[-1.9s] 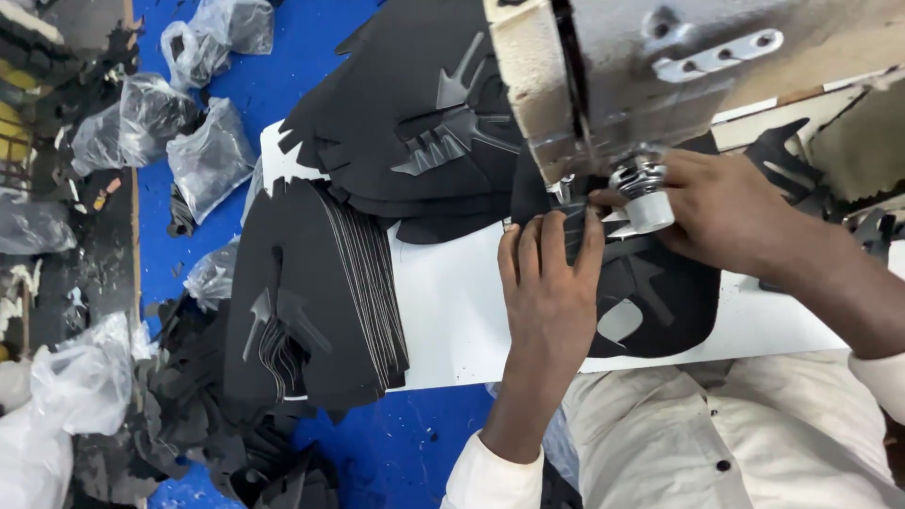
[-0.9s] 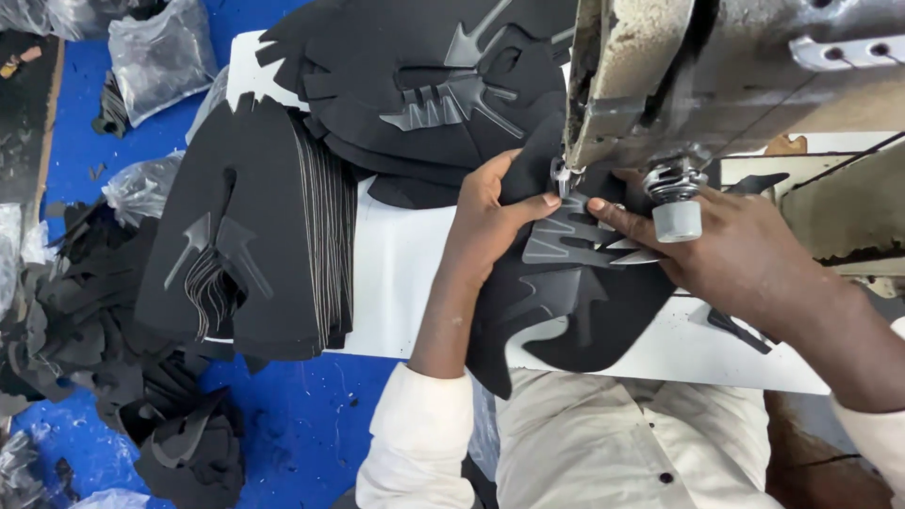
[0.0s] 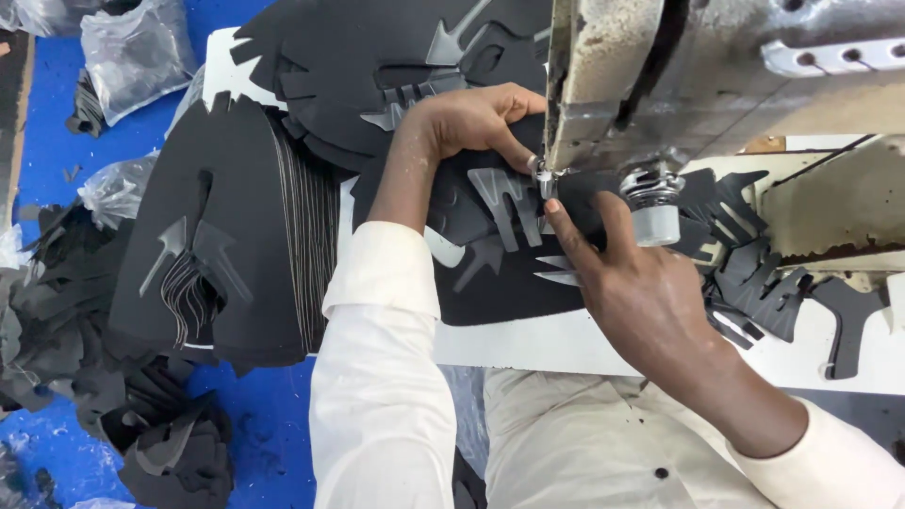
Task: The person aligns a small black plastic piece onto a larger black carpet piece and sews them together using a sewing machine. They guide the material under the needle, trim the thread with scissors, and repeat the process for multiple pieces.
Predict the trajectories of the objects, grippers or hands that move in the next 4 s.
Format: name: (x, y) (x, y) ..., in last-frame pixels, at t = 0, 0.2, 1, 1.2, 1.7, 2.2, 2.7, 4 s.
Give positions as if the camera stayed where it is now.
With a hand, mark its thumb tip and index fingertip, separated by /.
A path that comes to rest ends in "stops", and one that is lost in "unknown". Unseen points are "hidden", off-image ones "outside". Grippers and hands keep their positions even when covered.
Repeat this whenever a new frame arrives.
black fabric shoe upper with plastic trim: (544, 219) (543, 218) (566, 233) (573, 232) (573, 229) (563, 228) (562, 226) (575, 227)
small thread scissors: (566, 270) (564, 269) (601, 255) (620, 237) (617, 234) (614, 243) (610, 242) (611, 231)
left hand: (534, 172)/(568, 144) (533, 172)/(569, 143) (535, 194)/(539, 145) (537, 183)/(525, 139) (535, 179)/(523, 137) (534, 177)/(523, 134) (532, 173)/(522, 134) (537, 198)/(523, 180)
right hand: (592, 268)/(554, 207) (593, 266)/(556, 206) (633, 255)/(578, 196) (662, 234)/(579, 178) (652, 250)/(578, 183) (640, 249)/(573, 177) (641, 237)/(579, 175) (638, 229)/(583, 181)

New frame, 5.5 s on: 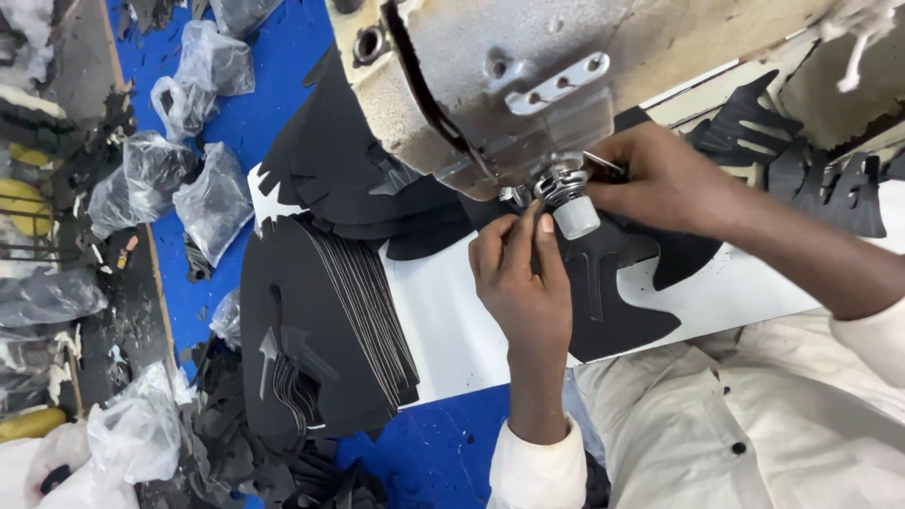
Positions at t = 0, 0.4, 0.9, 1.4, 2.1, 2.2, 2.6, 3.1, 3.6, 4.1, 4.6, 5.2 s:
black fabric shoe upper with plastic trim: (594, 233) (594, 233) (596, 228) (599, 232) (601, 243) (601, 242) (609, 239) (607, 239) (598, 249) (591, 244) (593, 245) (575, 223)
small thread scissors: (605, 167) (610, 159) (598, 157) (601, 162) (617, 152) (615, 158) (610, 157) (614, 157) (647, 128) (623, 165) (611, 166) (599, 181)
left hand: (551, 222)/(537, 205) (558, 227)/(546, 201) (544, 226)/(536, 207) (551, 228)/(542, 207) (555, 245)/(549, 203) (557, 243)/(548, 204) (551, 231)/(541, 198) (555, 239)/(545, 207) (558, 244)/(545, 204) (561, 246)/(547, 200) (561, 251)/(546, 199) (568, 256)/(543, 216)
right hand: (590, 198)/(587, 185) (594, 187)/(577, 146) (583, 193)/(575, 159) (588, 199)/(579, 163) (600, 180)/(581, 155) (602, 188)/(584, 157) (598, 191)/(577, 155) (594, 194)/(579, 163) (600, 151)/(587, 123) (601, 195)/(580, 161) (596, 191)/(574, 158) (571, 187)/(561, 160)

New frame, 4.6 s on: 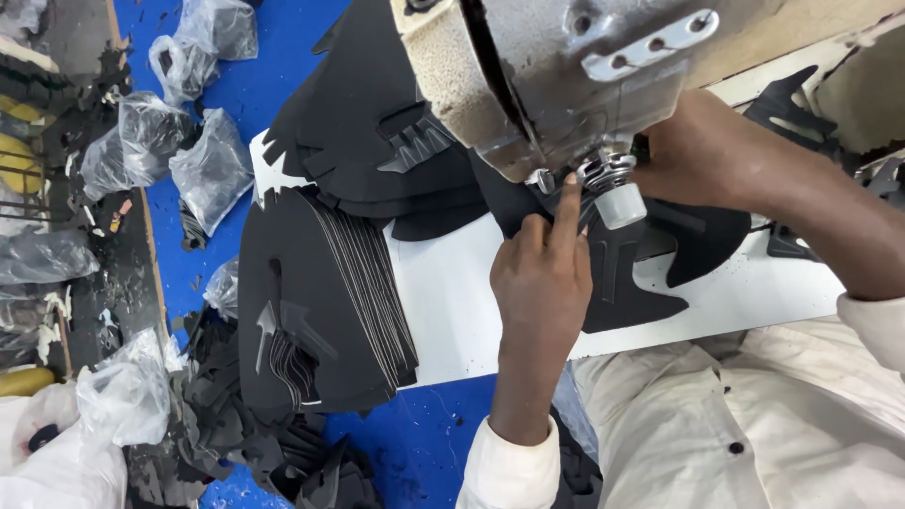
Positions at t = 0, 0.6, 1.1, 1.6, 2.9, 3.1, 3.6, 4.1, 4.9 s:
black fabric shoe upper with plastic trim: (615, 230) (598, 206) (582, 220) (573, 222) (555, 210) (553, 212) (561, 199) (552, 206) (544, 208)
small thread scissors: (641, 148) (628, 163) (616, 175) (633, 216) (583, 235) (581, 237) hidden hidden hidden
left hand: (581, 234)/(571, 178) (589, 240)/(567, 195) (547, 202)/(520, 184) (536, 194)/(515, 143) (527, 158)/(549, 123) (527, 157)/(551, 118) (544, 191)/(514, 144) (533, 179)/(508, 139) (535, 175)/(514, 119)
right hand: (621, 174)/(602, 138) (595, 168)/(586, 139) (612, 189)/(585, 166) (664, 212)/(567, 182) (605, 232)/(548, 194) (605, 232)/(547, 193) (635, 159)/(626, 135) (577, 164)/(613, 167) (573, 163)/(606, 161)

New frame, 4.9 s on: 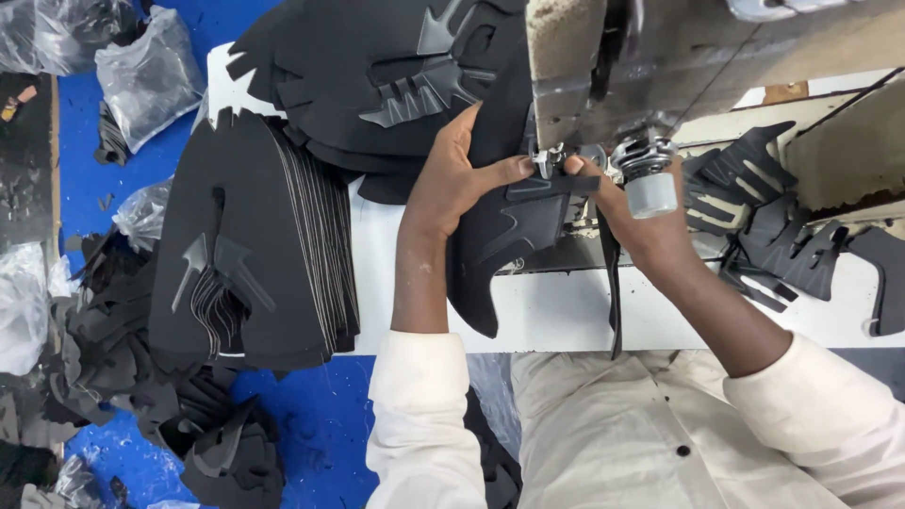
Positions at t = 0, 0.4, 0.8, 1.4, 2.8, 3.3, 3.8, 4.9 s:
black fabric shoe upper with plastic trim: (530, 205) (534, 204) (570, 219) (573, 209) (588, 232) (590, 229) (599, 233) (596, 237)
small thread scissors: hidden hidden (684, 164) (625, 213) (652, 175) (645, 165) (636, 156) (656, 150)
left hand: (531, 168)/(518, 107) (530, 160)/(510, 104) (547, 197)/(508, 168) (541, 194)/(523, 178) (576, 194)/(572, 179) (581, 191)/(578, 176) (578, 187)/(576, 174) (574, 209)/(584, 179)
right hand: (569, 165)/(599, 171) (570, 166)/(599, 168) (674, 168)/(663, 133) (631, 206)/(583, 163) (645, 194)/(648, 165) (620, 190)/(620, 158) (613, 179)/(608, 142) (631, 170)/(620, 143)

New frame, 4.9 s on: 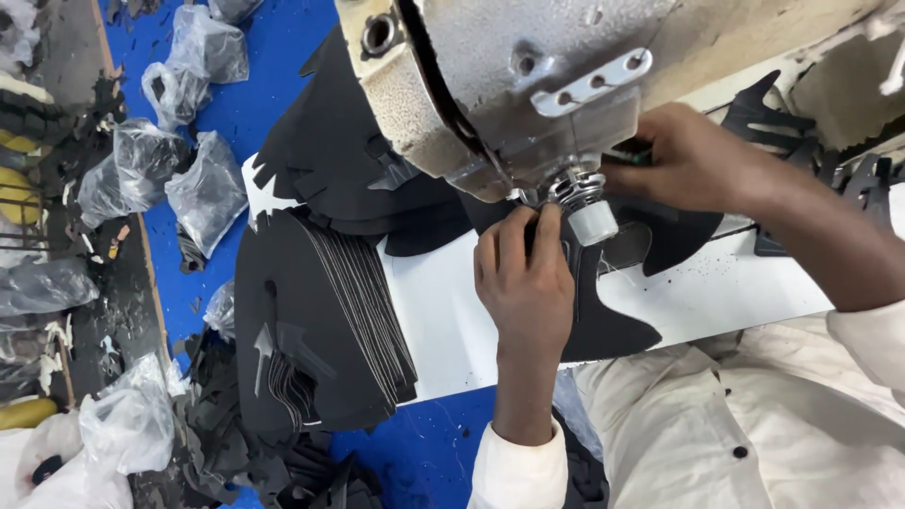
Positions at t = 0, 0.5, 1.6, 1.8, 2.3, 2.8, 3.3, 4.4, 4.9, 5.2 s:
black fabric shoe upper with plastic trim: (587, 252) (588, 253) (548, 242) (545, 241) (552, 234) (560, 223) (548, 227) (520, 228) stops
small thread scissors: (628, 154) (618, 166) (605, 187) (613, 215) (585, 253) (558, 259) (563, 263) hidden hidden hidden
left hand: (554, 233)/(554, 206) (550, 235)/(553, 209) (530, 217)/(491, 190) (523, 210)/(490, 169) (517, 181)/(534, 106) (522, 164)/(545, 134) (519, 173)/(546, 132) (509, 197)/(482, 154) stops
right hand: (608, 179)/(593, 156) (607, 196)/(586, 157) (600, 210)/(566, 186) (623, 215)/(559, 197) (610, 248)/(533, 219) (589, 255)/(529, 216) (586, 260)/(525, 222) (552, 184)/(564, 180) (551, 177)/(570, 184) (551, 177)/(568, 186)

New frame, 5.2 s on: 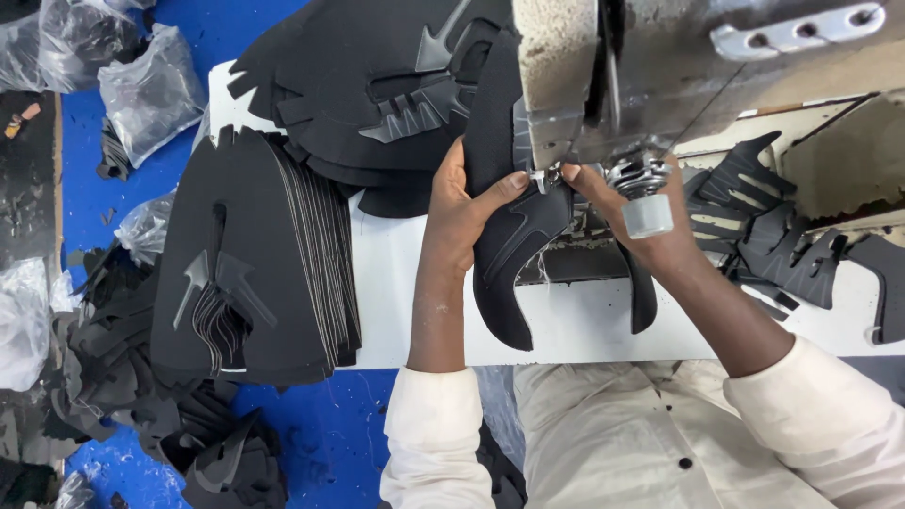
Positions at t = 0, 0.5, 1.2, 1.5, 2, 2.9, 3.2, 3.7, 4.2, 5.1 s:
black fabric shoe upper with plastic trim: (532, 212) (558, 225) (555, 206) (528, 171) (642, 190) stops
small thread scissors: hidden (673, 203) (681, 291) (684, 322) (687, 360) (666, 367) (680, 363) (684, 344) (674, 218) (677, 328)
black fabric shoe upper: (236, 250) (236, 250) (236, 250) (236, 250) (236, 250) (232, 257) (308, 265) (474, 283) (494, 299) (482, 328)
small black slotted plastic trim: hidden hidden hidden hidden hidden (755, 186) (755, 186) (755, 186) (740, 184) (616, 332)
left hand: (525, 175)/(498, 127) (538, 209)/(498, 182) (526, 189)/(504, 166) (510, 139)/(497, 125) (488, 240)/(455, 217) (314, 320)/(245, 306) unknown
right hand: (567, 171)/(579, 185) (635, 221)/(659, 183) (610, 215)/(608, 187) (650, 158)/(625, 127) (684, 328)/(676, 327) (657, 376)/(639, 374) (679, 377)/(660, 372) (683, 350)/(666, 329) (696, 229)/(696, 215) (640, 351)/(634, 335)

